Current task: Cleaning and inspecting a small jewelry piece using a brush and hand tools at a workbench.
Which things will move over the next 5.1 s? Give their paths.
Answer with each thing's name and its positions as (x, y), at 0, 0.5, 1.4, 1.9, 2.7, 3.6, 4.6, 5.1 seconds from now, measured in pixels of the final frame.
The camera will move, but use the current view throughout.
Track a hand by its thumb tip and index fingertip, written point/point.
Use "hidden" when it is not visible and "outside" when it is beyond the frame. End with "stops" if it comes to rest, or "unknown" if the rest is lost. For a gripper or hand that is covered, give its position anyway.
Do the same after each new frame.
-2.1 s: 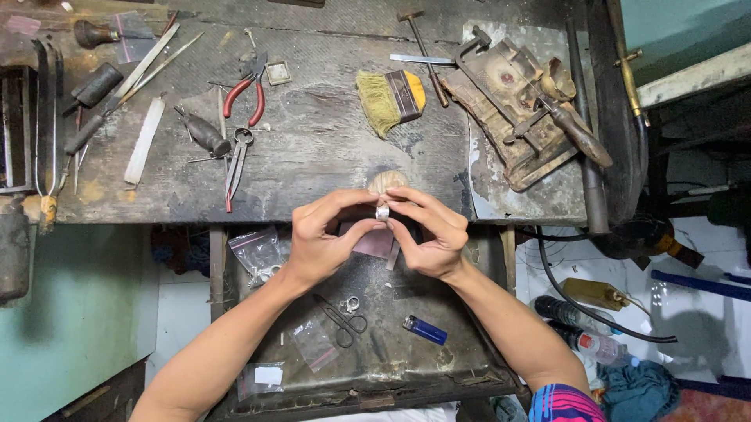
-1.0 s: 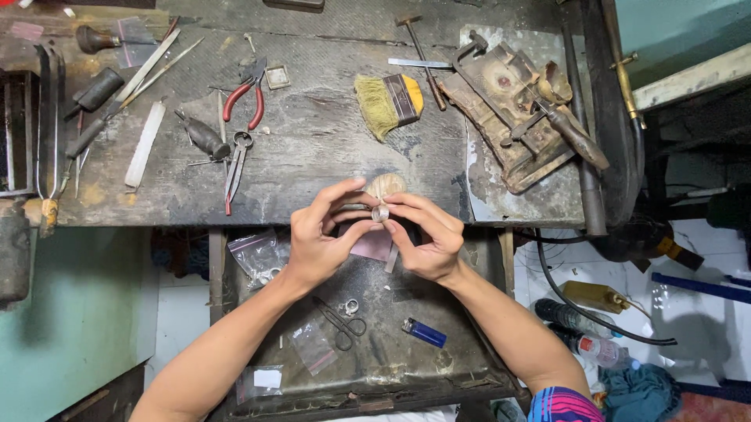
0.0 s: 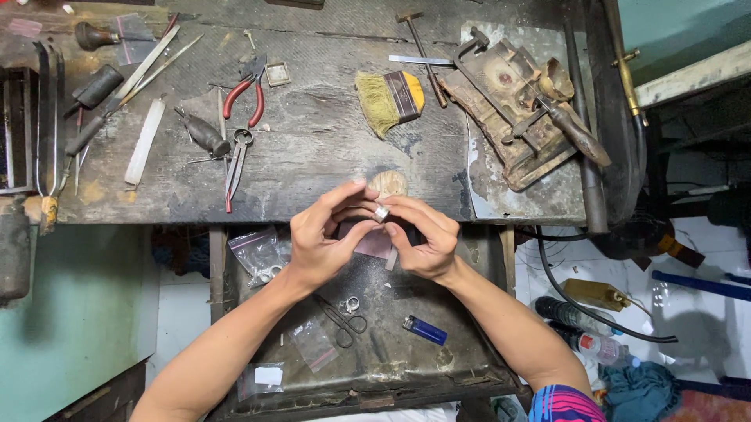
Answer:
silver ring: (381, 213) (396, 209) (379, 211) (381, 218) (382, 214) (388, 209) (389, 207) (397, 205)
left hand: (374, 220)/(360, 183) (372, 210)/(362, 184) (377, 218)/(374, 196) (377, 220)/(376, 198) (379, 221)/(375, 195) (367, 210)/(370, 193) stops
right hand: (387, 219)/(387, 211) (392, 214)/(397, 198) (388, 219)/(387, 205) (382, 223)/(389, 216) (387, 218)/(385, 218) (393, 213)/(393, 213) (395, 213)/(393, 215) (402, 211)/(400, 214)

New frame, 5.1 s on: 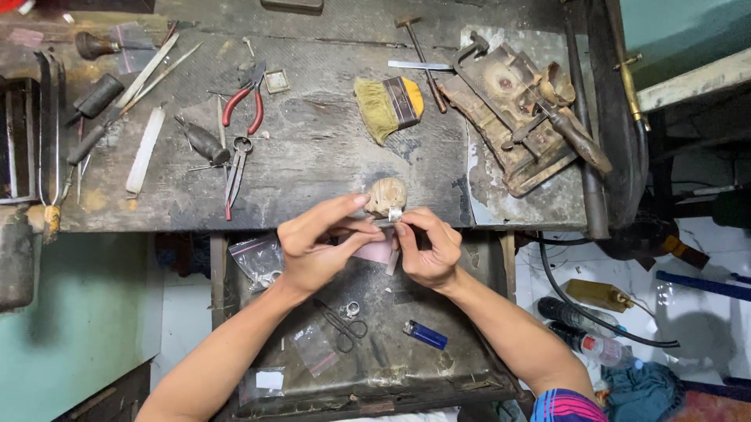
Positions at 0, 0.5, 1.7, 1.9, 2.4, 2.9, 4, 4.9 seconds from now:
silver ring: (394, 213) (395, 217) (385, 224) (380, 221) (354, 197) (342, 195) stops
jeweler's saw with wooden handle: (530, 115) (530, 115) (530, 115) (530, 115) (528, 113) (543, 108) (372, 270) (440, 233)
white wax stick: (146, 150) (146, 150) (146, 150) (146, 150) (146, 150) (146, 150) (342, 280) (155, 154)
left hand: (374, 230)/(363, 200) (367, 220)/(353, 197) (388, 241)/(385, 215) (383, 232)/(378, 211) (346, 207)/(351, 189) (307, 211)/(317, 183) (317, 305)/(326, 305) (155, 190)/(152, 191)
right hand: (400, 219)/(398, 223) (402, 222)/(400, 225) (390, 230)/(387, 230) (401, 224)/(398, 225) (553, 136)/(566, 115) (590, 137)/(597, 114) (383, 323)/(383, 298) (450, 284)/(463, 264)

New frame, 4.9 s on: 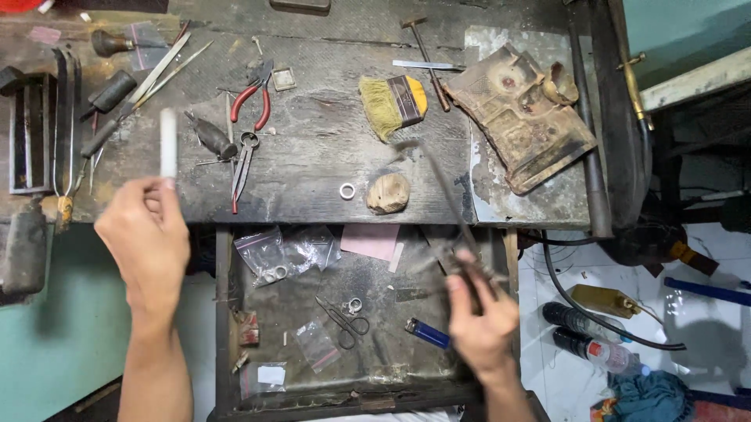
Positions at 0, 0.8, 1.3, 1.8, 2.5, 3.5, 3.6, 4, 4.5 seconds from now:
silver ring: (347, 191) (347, 191) (347, 191) (347, 191) (347, 191) (347, 191) (347, 191) (347, 191) (365, 190)
jeweler's saw with wooden handle: (444, 229) (527, 135) stops
white wax stick: (168, 145) (146, 150) stops
thin red-handled file: (231, 154) (231, 154) (232, 159) (224, 166) (462, 250) (502, 241) (495, 241) (489, 247) (455, 256)
yellow paintbrush: (393, 104) (393, 104) (393, 104) (393, 104) (393, 104) (204, 99) stops
left hand: (166, 182)/(163, 183) (248, 204)/(215, 195) (246, 207)/(243, 186) (216, 212)/(219, 196) (411, 291)/(427, 255) (229, 110)/(175, 90) (233, 112)/(187, 93) (250, 150)/(246, 133) (368, 193)/(370, 179)
right hand: (453, 279)/(466, 259) (554, 173)/(565, 157) (544, 190)/(566, 168) (557, 210)/(573, 193) (437, 254)/(412, 258) (481, 259)/(459, 265) (477, 258)/(458, 262) (474, 269)/(478, 243) (450, 298)/(448, 270)

